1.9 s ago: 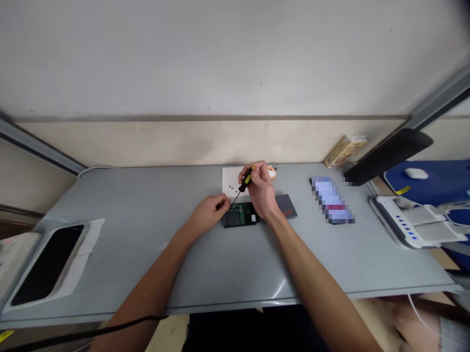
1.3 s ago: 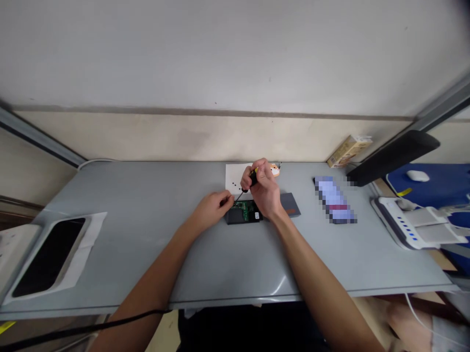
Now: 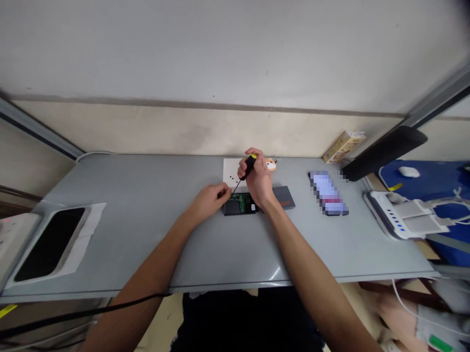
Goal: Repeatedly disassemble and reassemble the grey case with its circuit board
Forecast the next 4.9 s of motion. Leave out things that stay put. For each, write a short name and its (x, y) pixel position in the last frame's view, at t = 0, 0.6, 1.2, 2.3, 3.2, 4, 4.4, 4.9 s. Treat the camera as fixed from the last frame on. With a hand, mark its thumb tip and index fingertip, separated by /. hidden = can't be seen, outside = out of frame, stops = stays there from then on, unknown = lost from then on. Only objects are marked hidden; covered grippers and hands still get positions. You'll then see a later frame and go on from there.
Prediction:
right hand: (260, 152)/(248, 155) (254, 153)/(241, 158) (255, 153)/(241, 162) (253, 154)/(241, 162) (255, 154)/(252, 161) (253, 154)/(253, 161) (255, 153)/(247, 160) (261, 150)/(245, 160)

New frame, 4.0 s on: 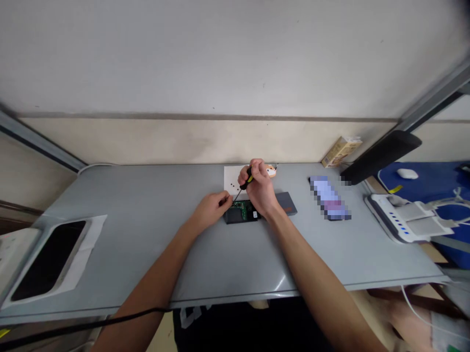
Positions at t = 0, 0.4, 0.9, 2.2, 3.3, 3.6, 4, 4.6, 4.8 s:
right hand: (254, 163)/(254, 169) (256, 162)/(248, 169) (261, 159)/(246, 169) (257, 161)/(243, 169) (255, 161)/(244, 168) (257, 163)/(246, 172) (250, 165)/(245, 175) (257, 162)/(247, 174) (252, 163)/(249, 177)

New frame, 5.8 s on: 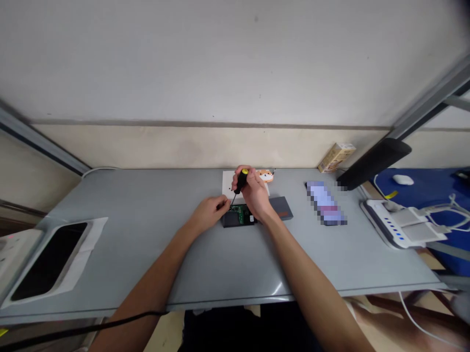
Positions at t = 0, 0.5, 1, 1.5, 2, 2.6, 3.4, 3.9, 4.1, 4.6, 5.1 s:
black and yellow screwdriver: (241, 182) (240, 183) (238, 183) (240, 186) (242, 185) (243, 186) (243, 185) (245, 185) (244, 185) (244, 186) (251, 183)
right hand: (253, 167)/(238, 174) (249, 168)/(241, 175) (249, 169)/(238, 175) (251, 169)/(237, 182) (253, 168)/(240, 181) (257, 167)/(242, 182) (254, 168)/(242, 182) (259, 166)/(244, 182) (257, 167)/(243, 184) (257, 167)/(244, 184) (265, 163)/(255, 179)

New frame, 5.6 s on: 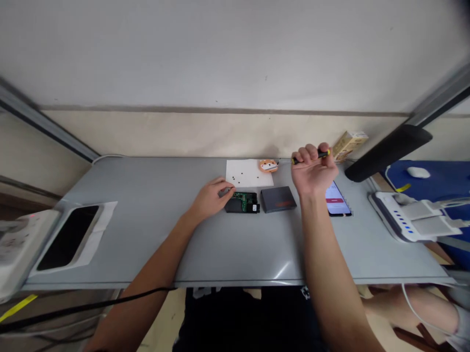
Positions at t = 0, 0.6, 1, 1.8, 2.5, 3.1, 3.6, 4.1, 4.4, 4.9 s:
black and yellow screwdriver: (308, 157) (338, 162) (313, 162) (318, 160) (317, 156) (285, 181) (289, 170) (278, 186) (277, 187) (279, 183)
green circuit board: (248, 201) (248, 201) (245, 202) (260, 215) (259, 229) stops
left hand: (232, 190)/(232, 192) (250, 178)/(249, 179) (250, 214)/(253, 195) (264, 227)/(268, 205) (227, 192)/(229, 186) (225, 195)/(227, 191) (223, 190)/(226, 186) (222, 184)/(224, 184) (219, 185)/(224, 182) (218, 187)/(224, 182)
right hand: (326, 147)/(321, 153) (361, 159)/(358, 164) (333, 144)/(321, 154) (349, 152)/(343, 153) (314, 144)/(309, 149) (276, 185)/(281, 188) (279, 172)/(280, 180) (271, 188)/(272, 188) (270, 187)/(271, 189) (271, 183)/(271, 186)

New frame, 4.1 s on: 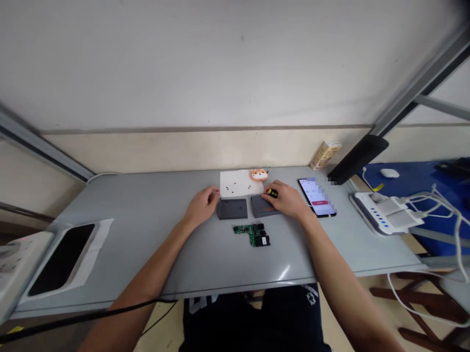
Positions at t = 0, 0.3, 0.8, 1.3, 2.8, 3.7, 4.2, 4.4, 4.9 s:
left hand: (219, 194)/(221, 194) (216, 195)/(221, 192) (216, 197)/(221, 192) (216, 198)/(222, 192) (224, 200)/(226, 199) (223, 202)/(226, 198) (256, 240)/(258, 227) (252, 231)/(254, 222) (223, 201)/(224, 198)
right hand: (264, 195)/(266, 195) (263, 193)/(265, 195) (264, 190)/(265, 193) (258, 188)/(257, 187) (260, 192)/(259, 193) stops

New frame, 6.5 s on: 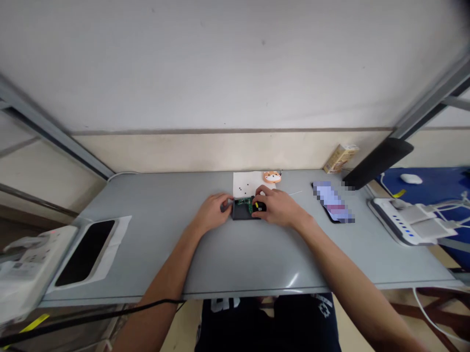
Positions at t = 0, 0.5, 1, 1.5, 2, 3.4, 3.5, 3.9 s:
black and yellow screwdriver: (262, 205) (263, 209) (267, 206) (290, 180) (288, 181) (283, 191) (282, 191) (278, 194)
left hand: (231, 205)/(235, 201) (232, 205)/(238, 202) (231, 204)/(239, 195) (257, 217)/(259, 197) (256, 218)/(258, 198) (257, 212)/(256, 198) (258, 216)/(257, 197) (257, 216)/(257, 199)
right hand: (254, 214)/(254, 205) (253, 217)/(254, 208) (257, 210)/(255, 203) (293, 172)/(287, 180) (295, 172)/(286, 180) (286, 177)/(280, 191) (285, 178)/(280, 192) (279, 181)/(276, 195)

